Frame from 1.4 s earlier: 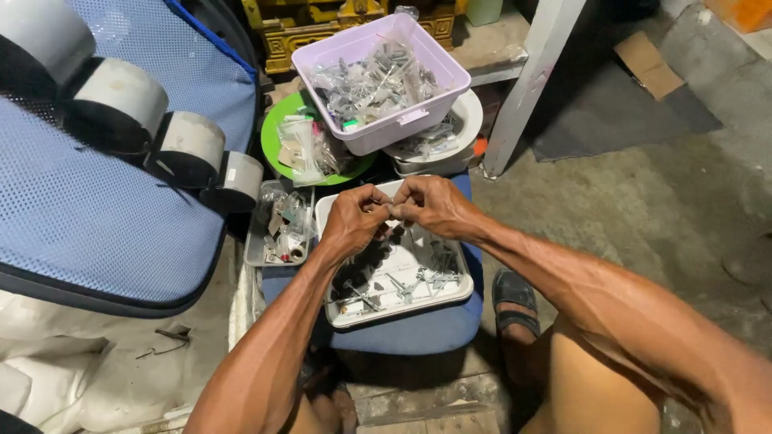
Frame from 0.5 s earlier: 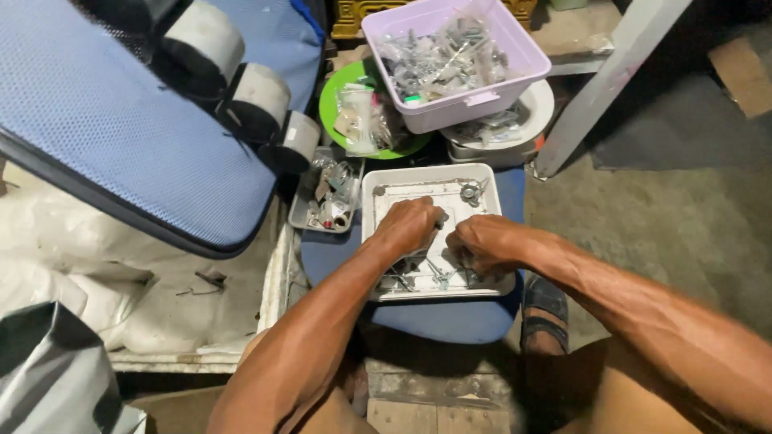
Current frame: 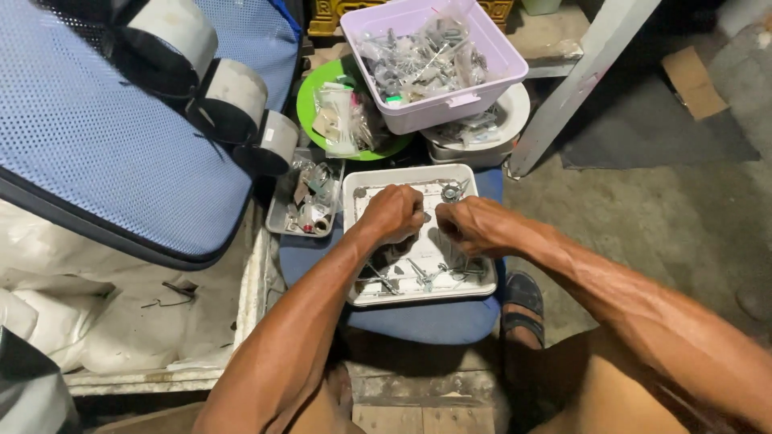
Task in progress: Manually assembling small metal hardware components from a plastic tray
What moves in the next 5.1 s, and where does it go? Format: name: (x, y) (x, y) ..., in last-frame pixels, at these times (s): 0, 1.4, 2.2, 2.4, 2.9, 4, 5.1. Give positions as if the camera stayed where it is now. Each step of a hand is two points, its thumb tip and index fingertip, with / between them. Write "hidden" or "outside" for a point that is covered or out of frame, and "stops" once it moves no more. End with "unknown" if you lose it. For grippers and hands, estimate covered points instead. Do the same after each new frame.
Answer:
left hand: (417, 218)/(416, 221) (415, 216)/(418, 218) (398, 231)/(396, 226) (406, 240)/(404, 235) (403, 220)/(401, 226) (408, 220)/(412, 214) (418, 225)/(419, 217)
right hand: (465, 247)/(453, 239) (434, 226)/(434, 216) (455, 211)/(455, 201) (456, 264)/(456, 261) (457, 278)/(451, 266) (430, 222)/(430, 216) (457, 262)/(445, 243)

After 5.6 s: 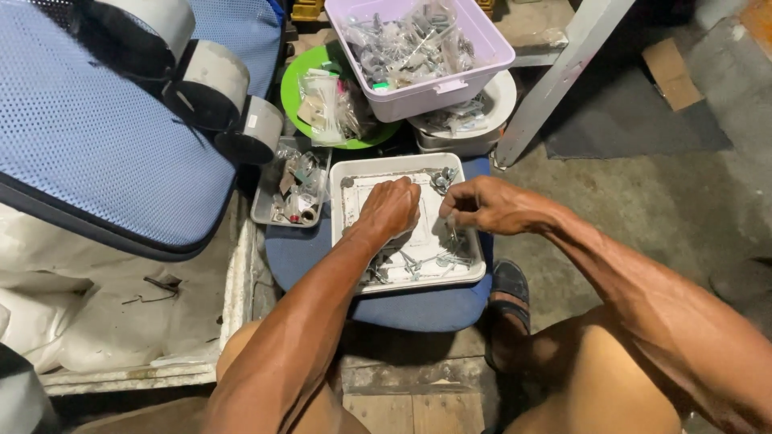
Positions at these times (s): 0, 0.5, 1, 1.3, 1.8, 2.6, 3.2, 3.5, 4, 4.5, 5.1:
silver metal screw: (450, 217) (426, 190) (414, 199) (422, 201) hidden hidden hidden hidden hidden hidden hidden
silver metal screw: hidden hidden hidden hidden hidden hidden (431, 215) (419, 216) (424, 198) (426, 189) hidden
dark round washer: hidden hidden hidden hidden hidden hidden (404, 210) (411, 209) (417, 194) hidden hidden
left hand: (412, 212)/(408, 208) (399, 194)/(405, 195) (398, 201)/(400, 202) (414, 202)/(415, 202) (389, 217)/(386, 212) (386, 216)/(392, 213) (395, 213)/(399, 212) (404, 211)/(404, 209) (409, 199)/(411, 197) (419, 192)/(424, 190) (387, 219)/(389, 212)
right hand: (450, 221)/(447, 222) (435, 195)/(427, 190) (420, 208)/(414, 200) (421, 213)/(418, 209) (450, 205)/(443, 178) (453, 231)/(442, 226) (439, 222)/(441, 218) (432, 223)/(437, 223) (429, 207)/(444, 214) (428, 193)/(435, 202) (429, 191)/(429, 178)

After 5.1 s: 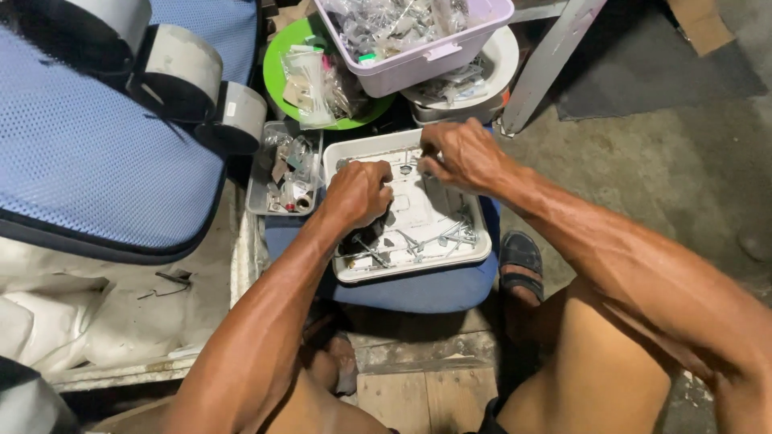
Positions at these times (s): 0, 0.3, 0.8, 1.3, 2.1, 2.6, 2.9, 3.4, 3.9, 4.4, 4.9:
silver metal screw: hidden hidden (440, 224) (423, 199) hidden hidden hidden hidden hidden hidden hidden
silver metal screw: hidden hidden hidden hidden hidden (443, 211) (426, 219) (434, 196) (427, 196) hidden hidden
dark round washer: hidden hidden (399, 190) (414, 197) hidden hidden hidden hidden hidden hidden hidden
left hand: (387, 199)/(388, 190) (387, 205)/(389, 196) (395, 196)/(394, 199) (405, 199)/(408, 196) (390, 204)/(392, 206) (401, 197)/(405, 196) (414, 204)/(417, 201) (427, 197)/(429, 198) (419, 196)/(423, 196) (391, 214)/(399, 212) (393, 195)/(396, 200)
right hand: (428, 166)/(428, 152) (444, 225)/(442, 218) (446, 229)/(450, 225) (434, 199)/(440, 199) (472, 256)/(467, 242) (447, 221)/(450, 219) (429, 227)/(426, 225) (432, 199)/(433, 192) (426, 200)/(425, 189) (451, 244)/(455, 243) (443, 229)/(449, 230)

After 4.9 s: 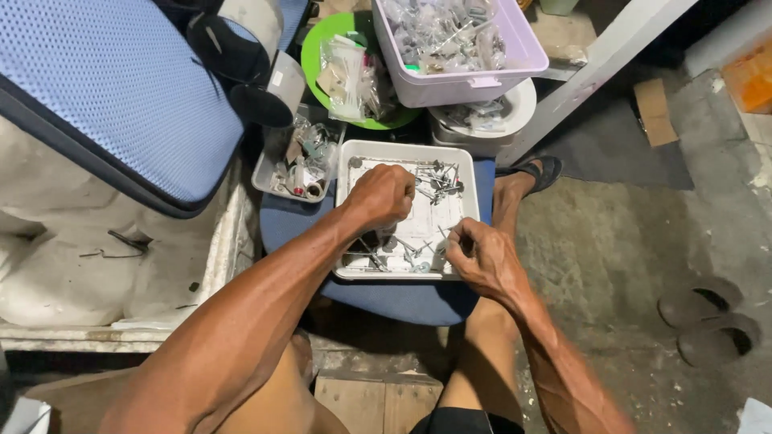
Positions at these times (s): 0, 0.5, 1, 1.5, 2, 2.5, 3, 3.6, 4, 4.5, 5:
silver metal screw: hidden hidden hidden hidden hidden (412, 255) (411, 229) (419, 221) (416, 222) (415, 235) hidden
left hand: (402, 204)/(405, 210) (428, 213)/(430, 213) (420, 212)/(425, 210) (430, 216)/(433, 219) (410, 209)/(412, 210) (387, 220)/(387, 215) (394, 207)/(390, 209) (405, 209)/(408, 208) (400, 205)/(405, 208) (413, 222)/(410, 224) (391, 228)/(391, 223)
right hand: (449, 247)/(454, 249) (437, 238)/(441, 243) (441, 230)/(439, 235) (440, 222)/(439, 222) (445, 212)/(447, 196) (420, 261)/(416, 256) (418, 247)/(409, 241) (424, 237)/(420, 223) (423, 235)/(419, 224) (424, 237)/(422, 232) (414, 254)/(416, 246)

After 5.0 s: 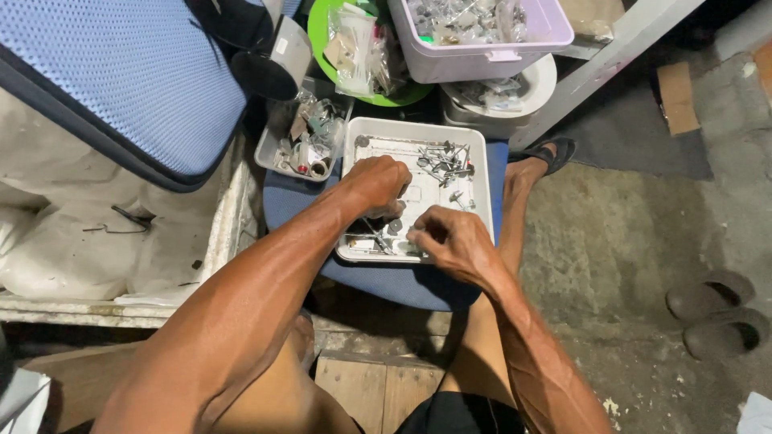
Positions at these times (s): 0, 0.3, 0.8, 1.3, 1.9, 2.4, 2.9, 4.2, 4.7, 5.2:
silver metal screw: hidden hidden (438, 199) (421, 203) (435, 195) hidden hidden hidden hidden hidden
silver metal screw: hidden hidden hidden hidden hidden hidden hidden (426, 203) (419, 195) (445, 163)
left hand: (395, 212)/(395, 206) (396, 211)/(393, 206) (399, 214)/(399, 211) (407, 192)/(409, 195) (426, 189)/(429, 195) (391, 196)/(391, 199) (383, 194)/(385, 191) (410, 193)/(415, 196) (412, 187)/(416, 190) (396, 191)/(392, 193)
right hand: (418, 238)/(420, 230) (413, 242)/(418, 241) (446, 211)/(443, 199) (427, 216)/(424, 209) (429, 205)/(428, 192) (456, 198)/(448, 181) (466, 232)/(468, 227) (432, 209)/(425, 204) (416, 206)/(418, 182) (446, 166)/(454, 146)

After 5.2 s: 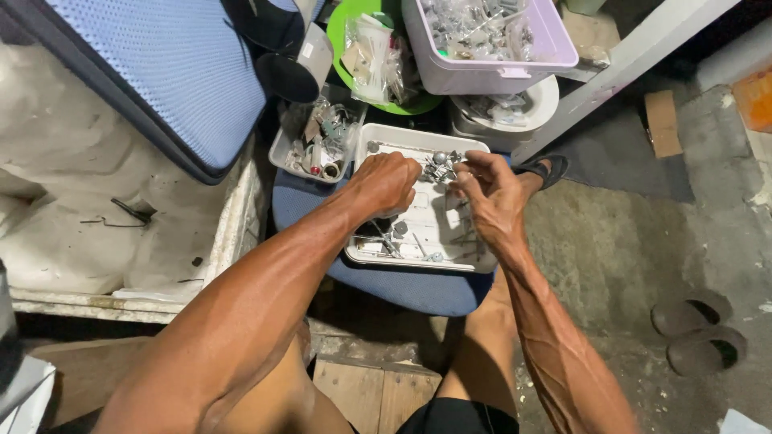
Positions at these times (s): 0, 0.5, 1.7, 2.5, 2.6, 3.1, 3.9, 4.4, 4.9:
silver metal screw: hidden hidden hidden hidden hidden (456, 185) (464, 170) (467, 166) hidden
left hand: (406, 195)/(402, 196) (398, 187)/(400, 191) (414, 189)/(418, 190) (417, 169)/(422, 169) (419, 173)/(423, 178) (428, 174)/(432, 170) (443, 163)/(441, 158) (445, 175)/(451, 171) (396, 193)/(394, 192)
right hand: (460, 172)/(467, 153) (481, 219)/(478, 215) (466, 231)/(463, 219) (467, 195)/(465, 187) (482, 190)/(481, 180) (466, 195)/(460, 193) (470, 183)/(468, 178) (465, 174)/(465, 154) (483, 182)/(484, 175)

